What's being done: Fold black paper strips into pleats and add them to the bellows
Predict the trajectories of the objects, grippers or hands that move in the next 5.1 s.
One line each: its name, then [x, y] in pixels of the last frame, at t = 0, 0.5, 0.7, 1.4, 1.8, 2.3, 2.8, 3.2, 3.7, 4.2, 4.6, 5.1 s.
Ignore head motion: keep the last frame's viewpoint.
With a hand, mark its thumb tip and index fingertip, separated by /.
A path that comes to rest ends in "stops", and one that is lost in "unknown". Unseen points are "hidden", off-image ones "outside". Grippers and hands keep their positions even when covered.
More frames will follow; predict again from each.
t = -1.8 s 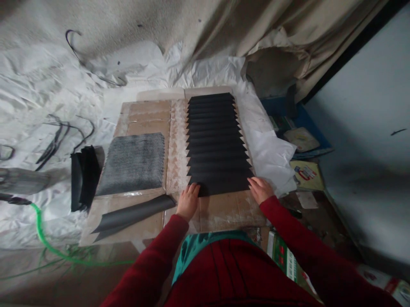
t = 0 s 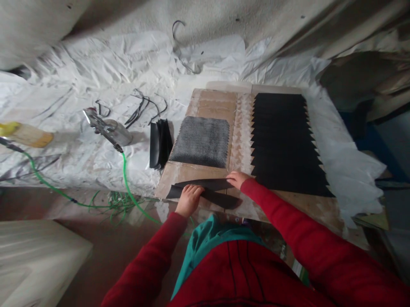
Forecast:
black paper strip: [202, 183] [207, 198] [210, 201] [273, 208] [299, 194] [290, 193] stops
black paper strip: hidden hidden hidden [197, 185] [197, 185] [197, 185] [197, 185] [197, 185] [196, 185] [197, 183] [223, 198] [265, 217]
stack of black paper strips: [206, 197] [203, 190] [202, 182] [197, 186] stops
left hand: [199, 194]/[204, 192] [198, 188]/[201, 180] [202, 184]/[202, 171] [245, 197]/[241, 194] [271, 187]/[265, 185] [264, 189]/[261, 186] [267, 191]/[269, 187] [230, 185]/[230, 179] [216, 184]/[216, 179] [213, 181]/[213, 181] [240, 204]/[242, 204] [251, 212]/[252, 213]
right hand: [227, 180]/[224, 179] [249, 210]/[235, 207] [252, 223]/[239, 220] [318, 215]/[312, 215] [349, 198]/[341, 199] [332, 195]/[331, 197] [332, 199]/[324, 193] [332, 198]/[328, 190] [318, 199]/[313, 191] [308, 205]/[302, 197] [280, 197]/[267, 209] [306, 213]/[298, 217]

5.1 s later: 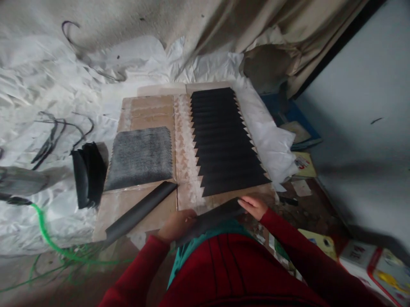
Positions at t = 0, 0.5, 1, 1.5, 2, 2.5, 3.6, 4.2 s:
black paper strip: [213, 217] [243, 195] [240, 193] [241, 193] [238, 196] [238, 194] [239, 193] [236, 197]
left hand: [196, 219]/[199, 219] [213, 193]/[214, 192] [213, 193]/[214, 191] [215, 196]/[218, 193] [204, 217]/[210, 208] [210, 198]/[212, 192] [211, 197]/[210, 190] [197, 204]/[200, 200]
right hand: [239, 202]/[238, 206] [274, 182]/[273, 186] [270, 183]/[272, 188] [271, 186]/[268, 183] [262, 192]/[263, 184] [268, 186]/[270, 178] [265, 183]/[265, 178] [262, 193]/[259, 186]

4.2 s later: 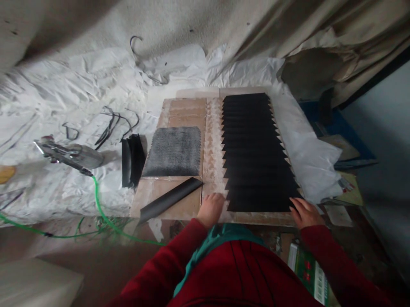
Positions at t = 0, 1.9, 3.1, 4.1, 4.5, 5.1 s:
black paper strip: [170, 198] [179, 217] [194, 214] [275, 238] [272, 216] [267, 214]
left hand: [221, 204]/[224, 201] [202, 222]/[206, 220] [178, 234]/[187, 223] [253, 242]/[255, 240] [243, 212]/[240, 218] [239, 214]/[236, 215]
right hand: [292, 208]/[289, 199] [208, 219]/[209, 225] [205, 194]/[202, 203] [317, 232]/[306, 228] [317, 216]/[311, 218] [308, 214]/[309, 217]

